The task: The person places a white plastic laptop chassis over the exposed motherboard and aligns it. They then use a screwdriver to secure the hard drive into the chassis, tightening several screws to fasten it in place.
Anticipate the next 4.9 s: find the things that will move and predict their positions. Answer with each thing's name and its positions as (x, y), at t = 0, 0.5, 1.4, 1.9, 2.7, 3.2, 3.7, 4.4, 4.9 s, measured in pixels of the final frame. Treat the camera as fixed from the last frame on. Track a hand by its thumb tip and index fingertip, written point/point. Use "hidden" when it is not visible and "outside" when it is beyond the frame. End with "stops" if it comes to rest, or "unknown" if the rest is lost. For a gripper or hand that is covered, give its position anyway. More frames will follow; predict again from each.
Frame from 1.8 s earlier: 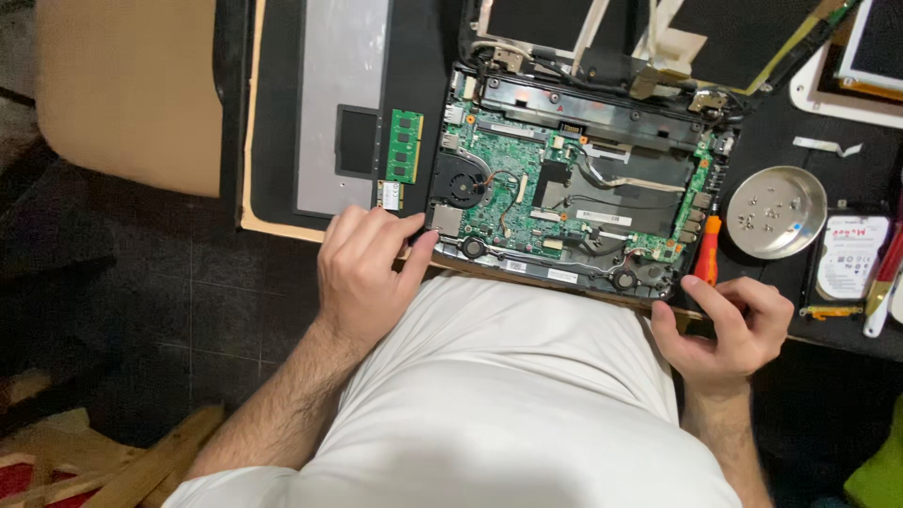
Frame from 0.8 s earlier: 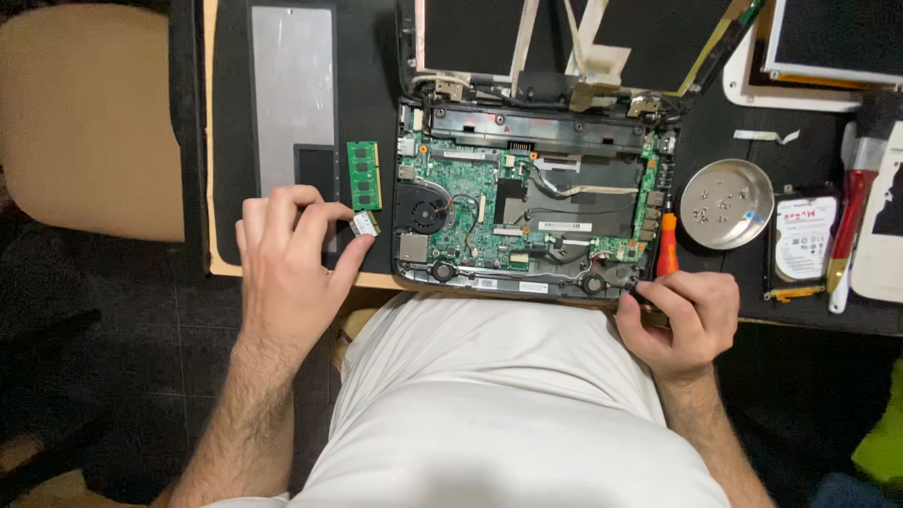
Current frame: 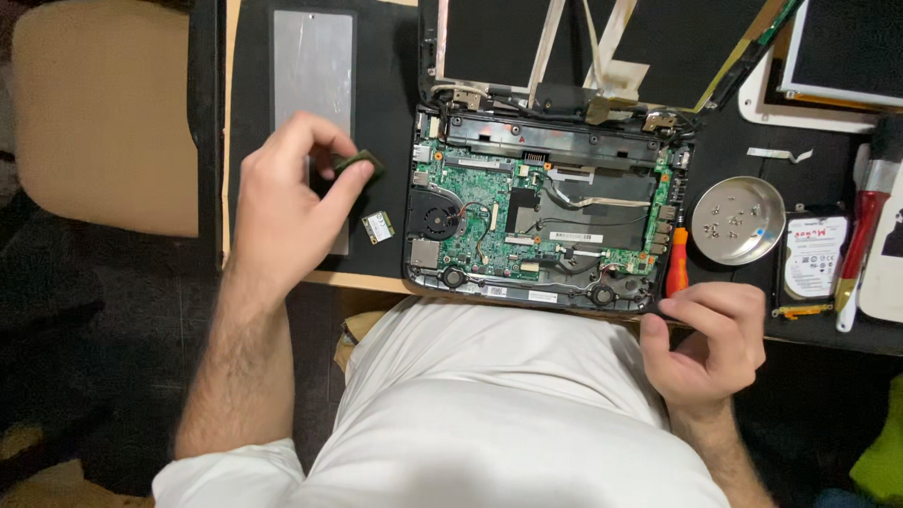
green RAM module: (357, 164) (466, 228) (475, 197) (474, 185) stops
left hand: (364, 164)/(345, 162) (496, 257)/(495, 264) (441, 195)/(445, 193) (443, 183)/(447, 182) (443, 176)/(437, 149) (445, 191)/(435, 139) (449, 192)/(443, 141) (456, 196)/(451, 162) (506, 307)/(475, 293)
right hand: (654, 311)/(668, 306) (508, 251)/(497, 246) (516, 210)/(501, 195) (507, 192)/(496, 183) (509, 190)/(500, 187) (515, 188)/(505, 186) (521, 196)/(496, 185) (513, 256)/(509, 245) (629, 326)/(647, 307)

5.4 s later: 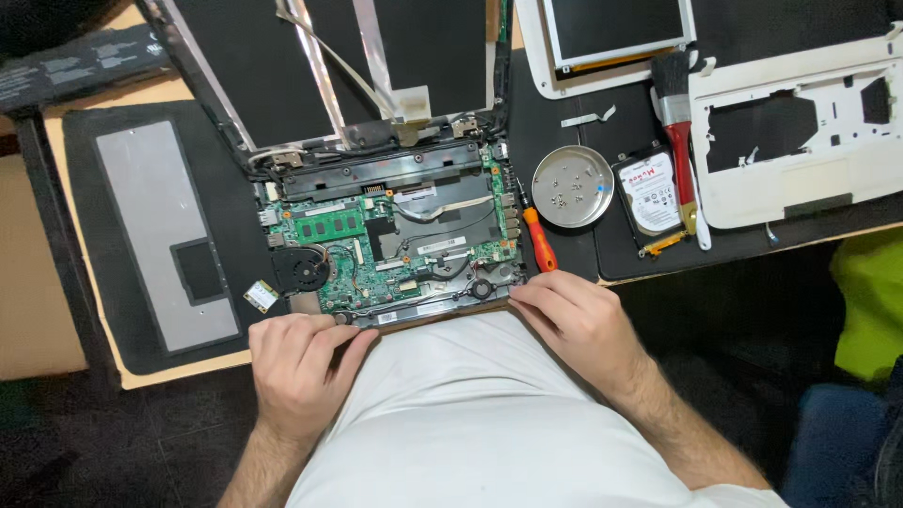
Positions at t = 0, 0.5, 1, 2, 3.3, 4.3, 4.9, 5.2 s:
white plastic palmrest chassis: (801, 134) (801, 134) (801, 134) (801, 134) (646, 234) (491, 404) (504, 401) (504, 405)
left hand: (376, 329)/(352, 331) (390, 322)/(380, 322) (472, 321)/(439, 323) (748, 242)/(808, 168) (531, 303)/(499, 234) (353, 368)/(353, 353) (357, 389)/(337, 340) (362, 413)/(363, 325)
right hand: (512, 301)/(516, 295) (547, 275)/(547, 268) (547, 251)/(547, 241) (806, 249)/(808, 247) (753, 311)/(742, 255) (557, 357)/(559, 326) (587, 350)/(576, 327) (587, 413)/(565, 316)

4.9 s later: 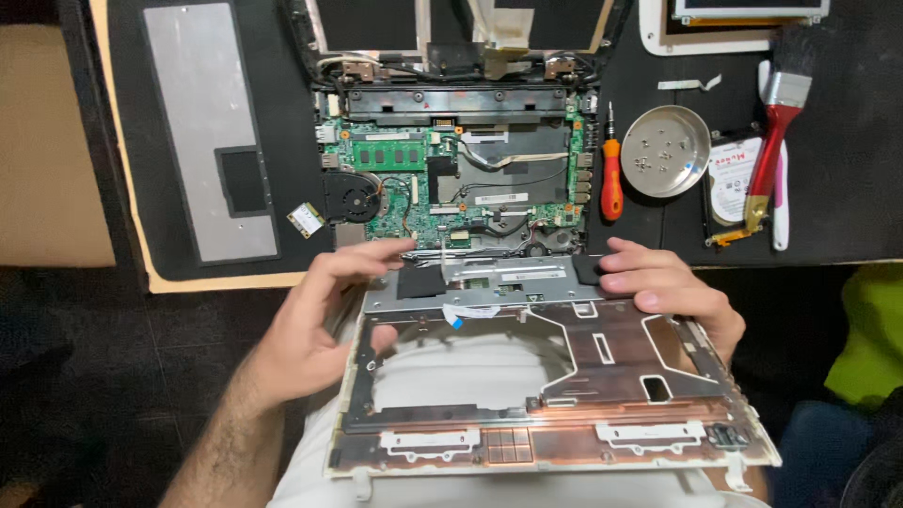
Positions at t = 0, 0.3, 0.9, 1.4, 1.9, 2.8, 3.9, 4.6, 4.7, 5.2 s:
white plastic palmrest chassis: (536, 367) (537, 372) (470, 203) (472, 176) (462, 207) (468, 206) (463, 178) stops
left hand: (400, 330)/(385, 277) (407, 356)/(417, 266) (363, 269)/(354, 223) (350, 260)/(327, 199) (344, 280)/(331, 238) (333, 272)/(329, 237) (328, 242)/(318, 197) stops
right hand: (648, 330)/(640, 305) (642, 394)/(637, 291) (575, 288)/(638, 182) (574, 260)/(629, 175) (564, 293)/(610, 199) (554, 296)/(593, 226) (557, 260)/(588, 202) (559, 260)/(586, 204) stops

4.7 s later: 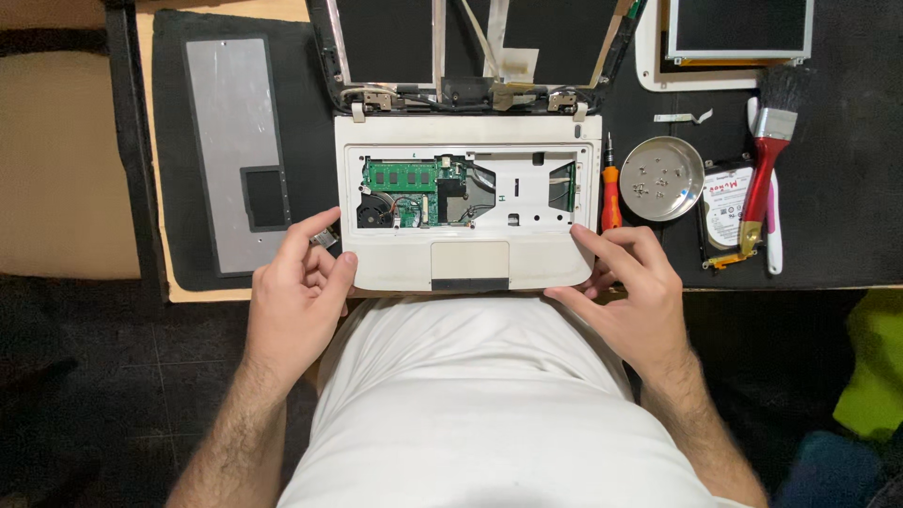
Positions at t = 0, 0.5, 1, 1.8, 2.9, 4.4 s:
left hand: (340, 258)/(332, 215) (342, 255)/(331, 211) (465, 207)/(461, 193) (472, 181)/(487, 162) (469, 191)/(460, 193) (402, 216)/(381, 189)
right hand: (558, 282)/(584, 228) (554, 284)/(578, 229) (551, 285)/(575, 228) (550, 284)/(574, 227) (549, 284)/(573, 228) (516, 284)/(527, 238)

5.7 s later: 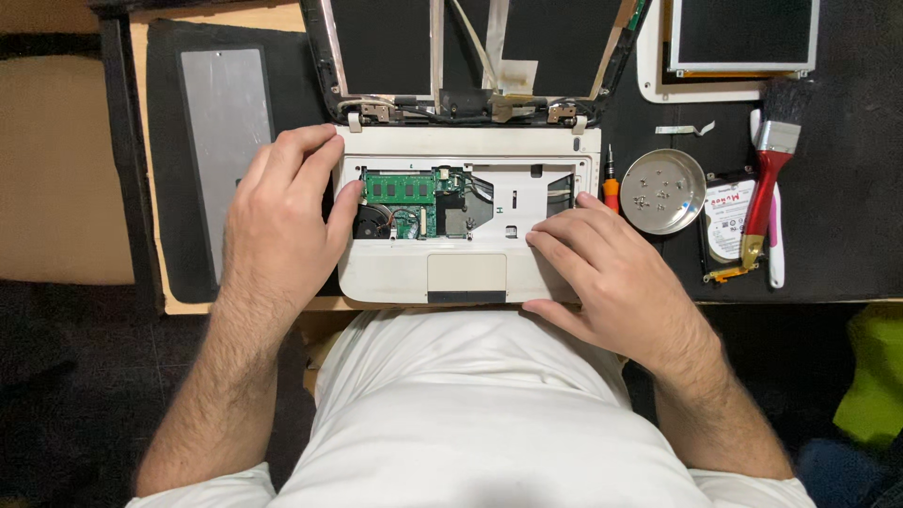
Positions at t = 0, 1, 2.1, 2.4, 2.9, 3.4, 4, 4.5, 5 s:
white plastic palmrest chassis: (468, 213) (467, 213) (452, 228) (452, 226) (443, 230) (446, 239) (456, 242) (452, 232) (459, 217)
open laptop with exposed motherboard: (468, 207) (468, 206) (453, 220) (452, 218) (443, 223) (446, 232) (457, 236) (453, 226) (459, 211)
left hand: (352, 181)/(338, 143) (344, 136)/(307, 68) (303, 164)/(301, 118) (317, 174)/(306, 128) (306, 162)/(311, 124) (324, 181)/(295, 142) (346, 286)/(350, 221) (344, 264)/(346, 208) (393, 283)/(361, 208)
right hand: (519, 303)/(531, 237) (550, 242)/(572, 185) (585, 139)/(576, 101) (582, 133)/(567, 104) (571, 161)/(578, 113) (592, 173)/(591, 134) (558, 255)/(577, 182) (548, 279)/(566, 200) (534, 271)/(562, 207)

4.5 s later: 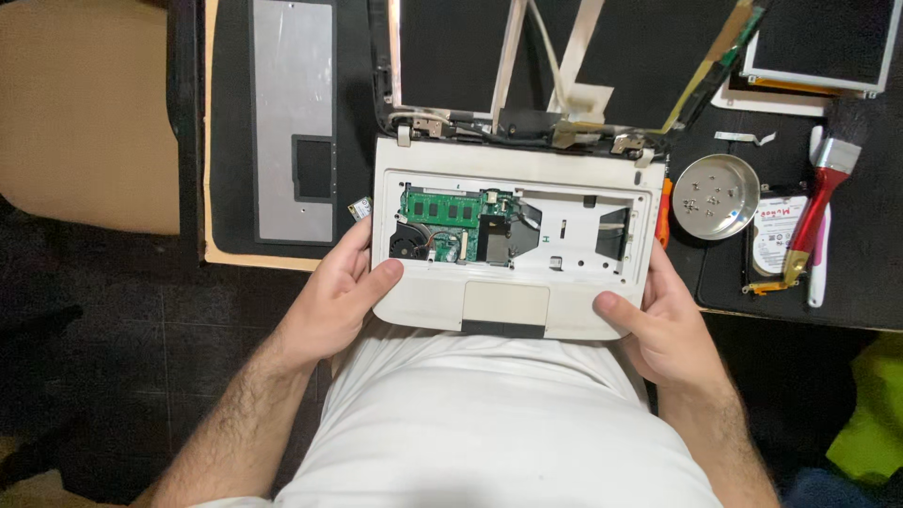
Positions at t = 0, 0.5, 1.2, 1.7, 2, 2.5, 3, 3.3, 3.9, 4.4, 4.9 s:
small wireless card with white label: (361, 209) (361, 209) (361, 209) (361, 209) (361, 209) (361, 209) (361, 209) (370, 210) (486, 274) (511, 275) (531, 207)
white plastic palmrest chassis: (511, 240) (521, 226) (530, 219) (529, 216) (528, 203) (524, 192) stops
open laptop with exposed motherboard: (511, 233) (523, 219) (532, 212) (531, 209) (531, 196) (528, 185) stops
left hand: (400, 259)/(404, 202) (447, 284)/(419, 204) (454, 277)/(425, 208) (444, 287)/(412, 205) (438, 273)/(388, 194) (435, 266)/(380, 193) (364, 224)/(349, 193) (366, 224)/(354, 205) (469, 275)/(470, 255) (502, 288)/(501, 264) (503, 284)/(492, 235)
right hand: (596, 296)/(620, 219) (585, 287)/(617, 226) (587, 294)/(615, 233) (592, 284)/(630, 212) (578, 296)/(658, 210) (572, 285)/(655, 209) (582, 285)/(587, 266) (575, 288)/(567, 281) (499, 298)/(498, 271) (522, 289)/(520, 285) (542, 215)/(533, 212)

